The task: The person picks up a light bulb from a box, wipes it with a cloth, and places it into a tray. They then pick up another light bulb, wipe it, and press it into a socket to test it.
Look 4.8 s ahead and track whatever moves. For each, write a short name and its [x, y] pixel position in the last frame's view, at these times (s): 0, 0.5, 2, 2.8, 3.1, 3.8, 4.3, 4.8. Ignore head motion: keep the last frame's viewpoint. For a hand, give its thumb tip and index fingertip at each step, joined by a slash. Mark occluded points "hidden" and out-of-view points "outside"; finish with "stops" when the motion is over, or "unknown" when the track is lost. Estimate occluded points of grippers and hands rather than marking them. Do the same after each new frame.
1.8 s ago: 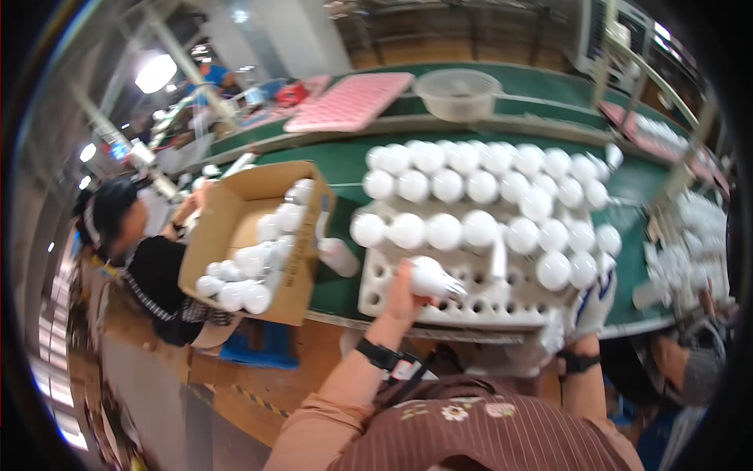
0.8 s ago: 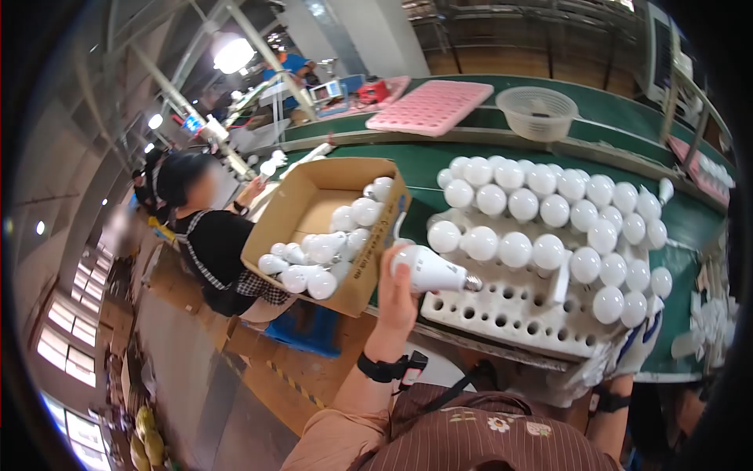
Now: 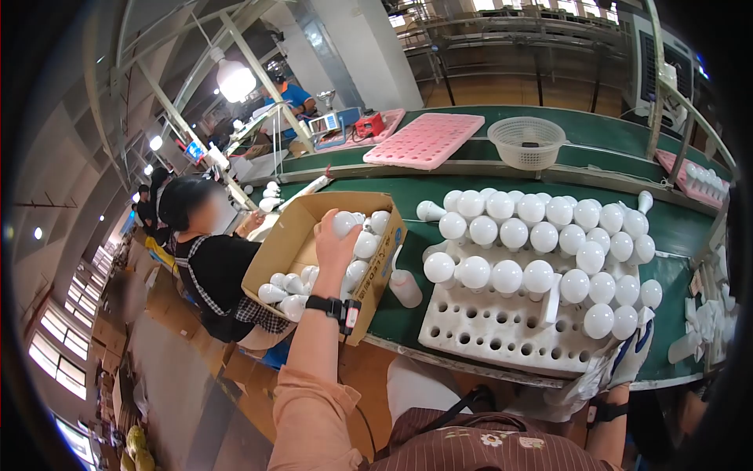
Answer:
white LED light bulb: [347, 223] [387, 228] hidden hidden hidden hidden hidden hidden
white LED light bulb: [599, 320] [599, 320] [528, 328] [482, 332] [491, 336] [500, 338] [497, 341] [504, 338]
white wiping cloth: [585, 383] [590, 378] [605, 319] [613, 299] stops
white rectangular sponge block: [552, 299] [552, 299] [552, 299] [560, 319] [534, 334] [528, 329] [533, 332] [538, 334]
left hand: [359, 229]/[334, 210] [447, 255]/[444, 234] [527, 338]/[517, 299] [479, 351]/[469, 317] [488, 355]/[479, 319] [499, 355]/[494, 323] [500, 363]/[499, 324] [500, 357]/[502, 319]
right hand: [640, 327]/[646, 314] [634, 332]/[644, 317] [631, 251]/[645, 219] [564, 336]/[585, 302] [533, 359]/[542, 331] [530, 355]/[531, 329] [517, 368]/[511, 347] [529, 359]/[526, 334]

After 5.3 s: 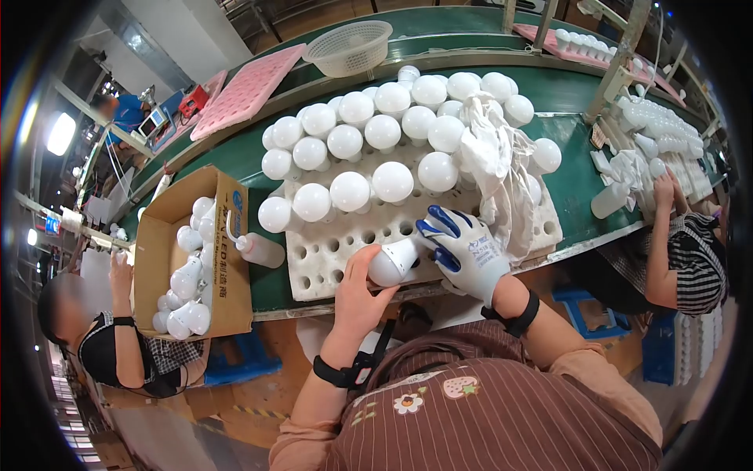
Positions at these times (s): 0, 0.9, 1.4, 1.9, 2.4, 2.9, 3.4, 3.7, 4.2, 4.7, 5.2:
white rectangular sponge block: [425, 241] hidden hidden [431, 242] [433, 240] hidden hidden hidden [409, 244] [418, 235] [428, 225]
left hand: [394, 287]/[377, 246] [398, 286]/[378, 245] [394, 289]/[384, 247] [403, 288]/[383, 248] [404, 285]/[384, 242] [407, 287]/[388, 245] [409, 286]/[390, 243] [405, 281]/[383, 241] [408, 283]/[390, 241] [373, 256]/[384, 255] [350, 263]/[378, 259]
right hand: [439, 257]/[421, 230] [433, 275]/[413, 248] [428, 285]/[408, 259] [445, 260]/[429, 233] [448, 260]/[432, 233] [437, 282]/[420, 256] [428, 286]/[409, 262] [444, 276]/[426, 252] [429, 289]/[412, 266] [441, 263]/[424, 237] [438, 246]/[429, 216]

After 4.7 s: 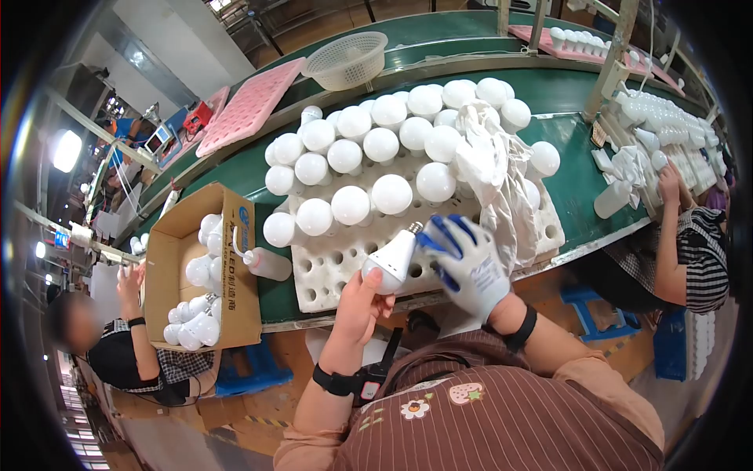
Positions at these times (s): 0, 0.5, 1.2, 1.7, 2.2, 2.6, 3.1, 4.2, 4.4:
white LED light bulb: [391, 260] [383, 272] [359, 285] [357, 284] [364, 285] [354, 278] hidden hidden hidden
white wiping cloth: [494, 177] [494, 177] [494, 177] [494, 177] [494, 177] [493, 182] [469, 221] [469, 306] [464, 303]
white rectangular sponge block: [416, 247] [421, 238] [410, 233] [415, 217] [422, 207] stops
left hand: [374, 267]/[385, 266] [352, 275]/[380, 270] [332, 291]/[362, 283] [329, 291]/[360, 280] [334, 290]/[367, 282] [322, 286]/[348, 276] [429, 226]/[431, 207] [456, 303]/[476, 253] [473, 323]/[489, 274]
right hand: [441, 272]/[423, 247] [437, 255]/[426, 227] [430, 235]/[441, 210] [416, 227]/[432, 202] [421, 232]/[428, 203] [493, 184]/[497, 147] [477, 252]/[476, 207] [474, 257]/[442, 218] [447, 252]/[415, 227]

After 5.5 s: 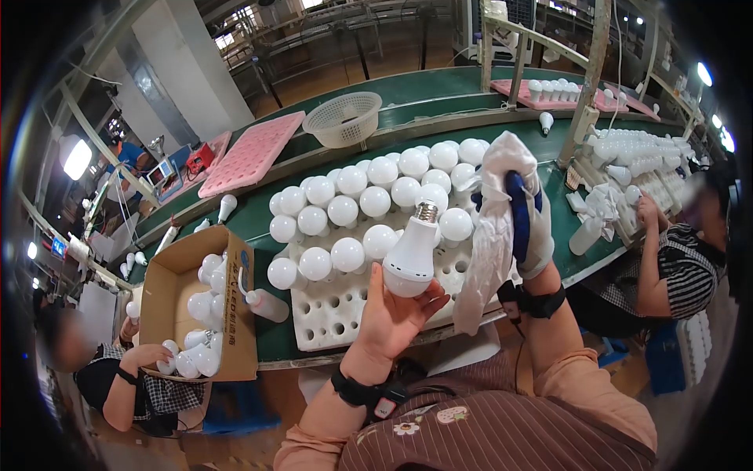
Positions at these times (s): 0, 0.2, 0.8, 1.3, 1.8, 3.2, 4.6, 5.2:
white LED light bulb: [412, 253] [360, 247] [410, 289] hidden hidden [418, 320] [341, 281] [464, 272]
white wiping cloth: [491, 230] [532, 220] [443, 287] [413, 308] [412, 316] [394, 307] [465, 256] [494, 277]
left hand: [371, 264]/[420, 262] [321, 263]/[370, 257] [419, 317]/[389, 262] [426, 317]/[402, 258] [426, 320]/[395, 249] [440, 345]/[395, 258] [311, 285]/[357, 269] [430, 274]/[460, 252]
right hand: [512, 178]/[500, 163] [560, 172]/[549, 154] [456, 247]/[446, 236] [425, 284]/[413, 256] [418, 302]/[409, 253] [411, 284]/[406, 264] [488, 242]/[489, 213] [482, 279]/[472, 241]

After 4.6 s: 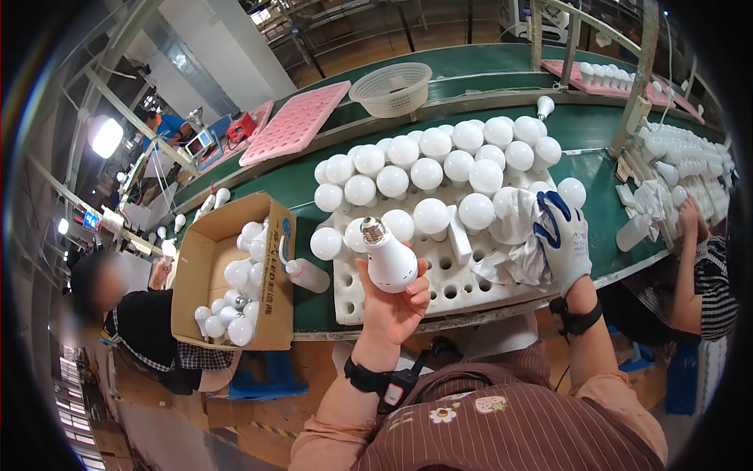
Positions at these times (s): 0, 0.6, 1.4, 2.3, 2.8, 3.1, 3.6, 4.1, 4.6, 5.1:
white LED light bulb: [388, 256] [518, 257] [469, 258] [474, 263] [503, 323] [482, 318] [452, 278] [452, 262] [379, 252] [382, 257]
white wiping cloth: [515, 239] [553, 264] [540, 264] [501, 272] [482, 284] [488, 265] [538, 267] [528, 274] [534, 275] [541, 270]
left hand: [356, 258]/[406, 243] [486, 256]/[514, 235] [492, 294]/[439, 207] [473, 259]/[471, 234] [508, 294]/[509, 245] [454, 276]/[491, 253] [396, 254]/[449, 226] [416, 277]/[420, 226] [361, 247]/[412, 233] [377, 254]/[422, 243]
right hand: [540, 227]/[544, 196] [537, 266]/[529, 224] [561, 237]/[556, 218] [513, 279]/[524, 237] [511, 266]/[497, 235] [498, 246]/[487, 225] [545, 240]/[543, 216] [531, 255]/[540, 222] [540, 248]/[549, 218] [551, 246]/[554, 215]

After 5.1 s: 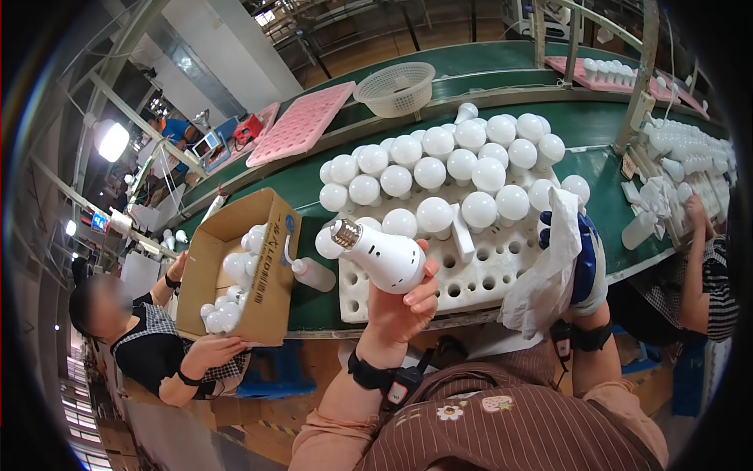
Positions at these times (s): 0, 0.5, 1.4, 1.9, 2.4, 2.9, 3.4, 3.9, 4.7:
white LED light bulb: [384, 256] [406, 258] [446, 262] [443, 267] [443, 274] [452, 284] [460, 293] [425, 287] [457, 291]
white wiping cloth: [544, 268] [471, 262] [524, 268] [528, 266] [525, 287] [499, 292] [523, 299] [520, 297] [542, 233]
left hand: [378, 252]/[423, 241] [438, 259]/[474, 263] [435, 254]/[483, 271] [429, 251]/[478, 272] [402, 260]/[433, 244] [503, 290]/[478, 225] [467, 293]/[456, 266] [406, 269]/[416, 265] [419, 268]/[441, 269]
right hand: [553, 244]/[556, 212] [469, 269]/[475, 212] [527, 239]/[521, 215] [533, 231]/[527, 213] [549, 231]/[545, 205] [502, 282]/[504, 238] [534, 259]/[534, 235] [528, 255]/[526, 233] [492, 305]/[490, 272]

